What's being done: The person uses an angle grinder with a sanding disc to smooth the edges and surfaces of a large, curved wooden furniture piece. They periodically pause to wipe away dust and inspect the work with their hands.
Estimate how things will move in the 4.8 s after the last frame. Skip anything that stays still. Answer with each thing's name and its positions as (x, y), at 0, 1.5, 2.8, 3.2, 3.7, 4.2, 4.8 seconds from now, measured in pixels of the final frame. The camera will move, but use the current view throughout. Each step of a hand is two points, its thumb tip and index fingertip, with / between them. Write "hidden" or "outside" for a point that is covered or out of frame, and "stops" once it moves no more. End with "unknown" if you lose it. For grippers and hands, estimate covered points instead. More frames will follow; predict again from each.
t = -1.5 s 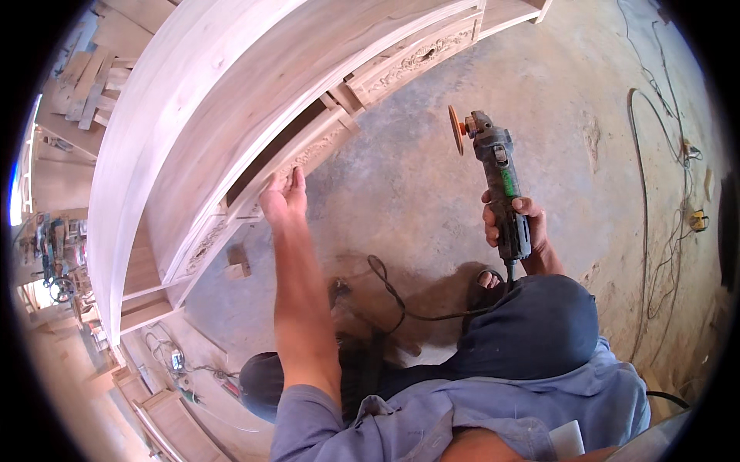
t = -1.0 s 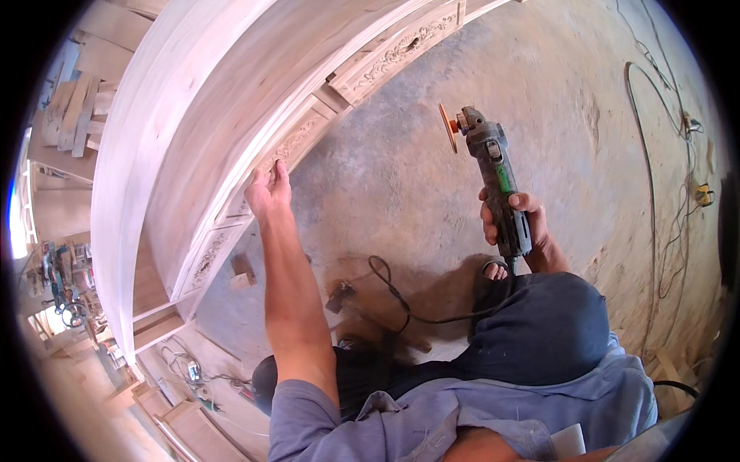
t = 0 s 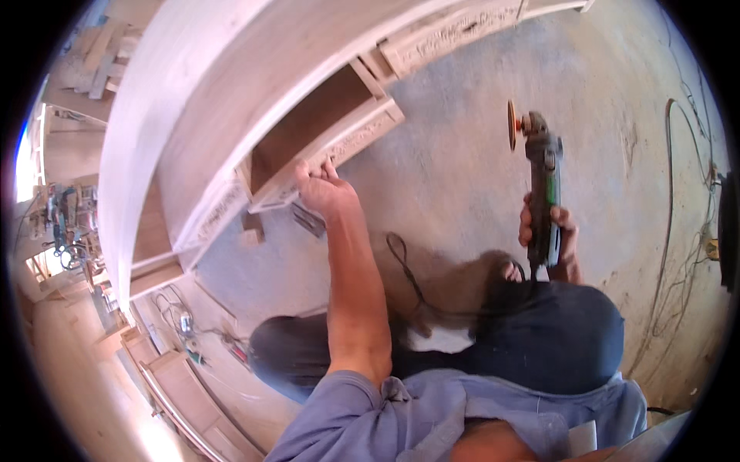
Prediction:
angle grinder with orange sanding disc: (543, 185) (375, 184) (401, 179) (385, 182) (281, 246) (324, 219) (400, 183)
carved wooden drawer: (327, 154) (313, 172) stops
left hand: (296, 160)/(301, 159) (374, 157)/(389, 157) (403, 153)/(417, 155) (387, 149)/(402, 153) (270, 221)/(287, 214) (316, 192)/(337, 194) (397, 153)/(412, 153)
right hand: (557, 210)/(527, 198) (371, 232)/(381, 213) (398, 229)/(403, 205) (382, 230)/(390, 219) (285, 277)/(291, 261) (321, 261)/(331, 232) (391, 231)/(394, 205)

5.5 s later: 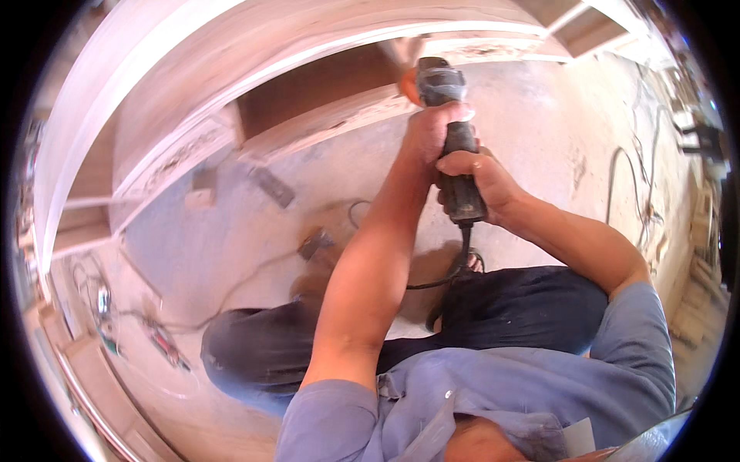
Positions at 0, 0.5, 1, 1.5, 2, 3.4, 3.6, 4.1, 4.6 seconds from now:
angle grinder with orange sanding disc: (452, 136) (295, 179) (343, 164) (520, 125) (538, 129) (527, 148) (518, 158) (517, 158) (509, 160)
carved wooden drawer: (330, 119) (330, 119) (330, 119) (330, 119) (314, 83) (315, 77) (316, 76) (316, 75) (307, 81)
left hand: (465, 109)/(466, 117) (295, 147)/(304, 146) (346, 133)/(354, 135) (394, 112)/(396, 108) (296, 87)/(299, 82) (276, 70)/(279, 72) (278, 69)/(279, 72) (282, 68)/(284, 71) (279, 88)/(281, 89)
right hand: (442, 165)/(438, 162) (295, 217)/(296, 205) (333, 201)/(338, 167) (509, 144)/(503, 146) (530, 152)/(520, 148) (522, 165)/(508, 163) (514, 177)/(501, 170) (515, 182)/(501, 175) (507, 187)/(493, 180)

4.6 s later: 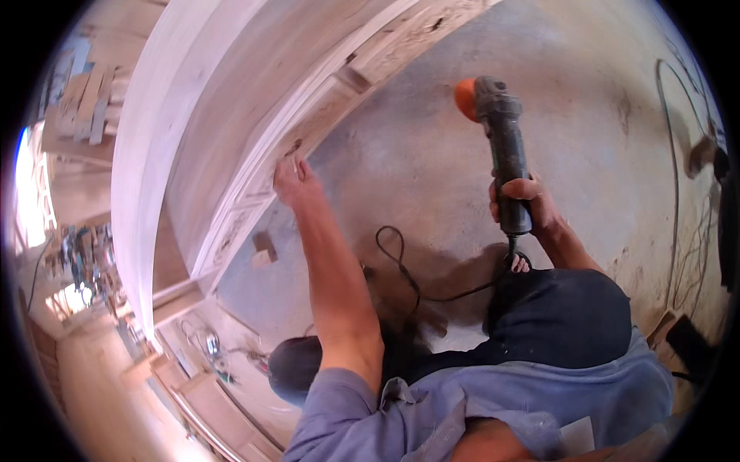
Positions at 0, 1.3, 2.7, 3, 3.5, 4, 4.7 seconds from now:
angle grinder with orange sanding disc: (506, 150) (477, 148) (448, 145) (446, 145) (453, 146) (448, 143) (446, 147)
carved wooden drawer: (291, 147) (311, 163) stops
left hand: (273, 162)/(279, 158) (441, 158)/(454, 172) (447, 124)/(450, 132) (445, 119)/(448, 126) (449, 119)/(450, 128) (443, 118)/(448, 130) (446, 124)/(450, 134)
right hand: (510, 187)/(497, 180) (498, 174)/(467, 178) (460, 160)/(450, 173) (458, 157)/(446, 171) (454, 152)/(448, 170) (455, 154)/(445, 168) (448, 157)/(443, 170)

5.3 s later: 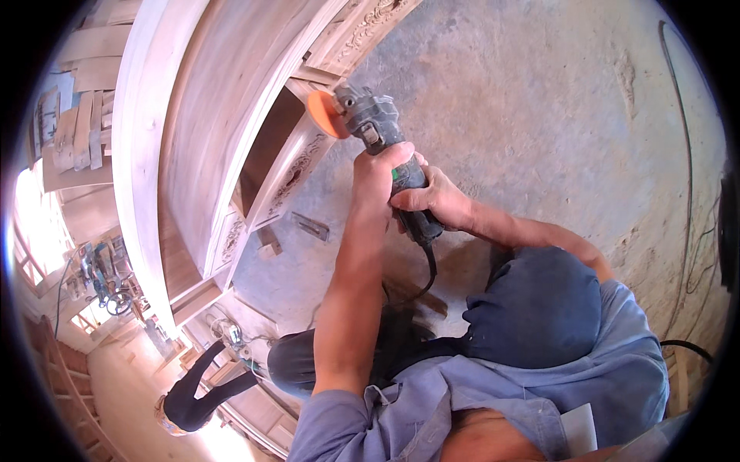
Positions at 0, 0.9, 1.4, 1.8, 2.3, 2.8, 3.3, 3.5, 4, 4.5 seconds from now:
angle grinder with orange sanding disc: (395, 162) (470, 126) (467, 138) (449, 142) (285, 239) (254, 312) (291, 301) (288, 302) (295, 300) (299, 297)
carved wooden drawer: (289, 165) (290, 161) (275, 141) (253, 176) (253, 176) (253, 176) (264, 166) (270, 155) (265, 161) (272, 152)
left hand: (404, 146)/(409, 152) (274, 179)/(280, 170) (254, 159)/(262, 145) (451, 150)/(466, 157) (309, 207)/(321, 207) (251, 299)/(255, 292) (294, 285)/(301, 281) (292, 287)/(298, 283) (297, 290)/(304, 286) (304, 286)/(311, 282)
right hand: (397, 200)/(394, 184) (471, 157)/(465, 156) (474, 173)/(467, 173) (462, 182)/(452, 182) (369, 269)/(385, 248) (316, 154)/(323, 149) (285, 107)/(306, 97) (287, 97)/(311, 93) (294, 108)/(300, 109) (299, 125)/(301, 107)

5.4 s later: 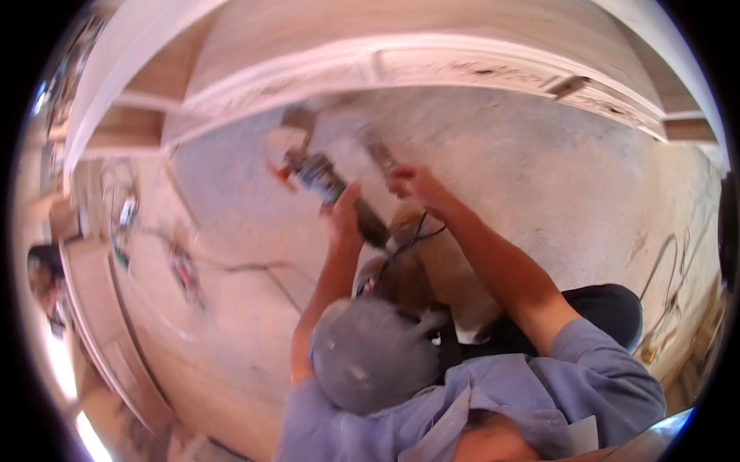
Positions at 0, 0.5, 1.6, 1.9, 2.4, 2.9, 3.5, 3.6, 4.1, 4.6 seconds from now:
angle grinder with orange sanding disc: (335, 194) (317, 208) (284, 202) (284, 205) (286, 216) (286, 216) (296, 216) (301, 213) (288, 208) (290, 209)
flat slotted metal blade: (379, 154) (379, 154) (379, 154) (379, 154) (379, 154) (379, 154) (376, 147) (378, 147) (560, 123) (576, 104)
left hand: (352, 185)/(348, 189) (317, 187)/(329, 194) (294, 182)/(290, 198) (300, 203)/(293, 215) (386, 77)/(378, 80) (381, 196)/(378, 186) (312, 202)/(317, 208) (316, 203)/(319, 211) (309, 200)/(305, 207) (301, 199)/(297, 198)
right hand: (391, 183)/(388, 182) (347, 242)/(340, 224) (536, 92)/(561, 76) (532, 86)/(559, 77) (540, 87)/(557, 78) (545, 83)/(548, 84) (389, 163)/(399, 138) (391, 165)/(399, 152) (549, 141)/(549, 131) (559, 124)/(556, 111)

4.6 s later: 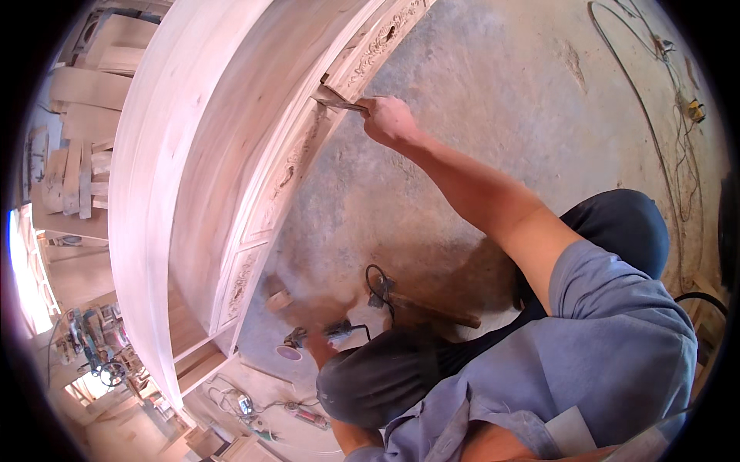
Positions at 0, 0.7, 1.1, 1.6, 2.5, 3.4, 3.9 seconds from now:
angle grinder with orange sanding disc: (316, 336) (299, 338) (299, 338) (299, 338) (299, 338) (301, 343) (313, 310)
carved wooden drawer: (286, 171) (286, 171) (285, 176) (291, 169) (309, 183) stops
flat slotted metal blade: (341, 103) (337, 94) (339, 87) (394, 121) (413, 138) stops
left hand: (318, 325)/(318, 325) (280, 202)/(286, 204) (262, 180)/(274, 177) (267, 180)/(270, 181) (359, 303)/(364, 305) (317, 354)/(311, 325) (316, 307)/(322, 303)
right hand: (369, 115)/(360, 109) (371, 92)/(360, 95) (363, 79)/(341, 78) (416, 119)/(405, 112) (351, 245)/(354, 245) (335, 349)/(327, 340) (339, 338)/(333, 304)

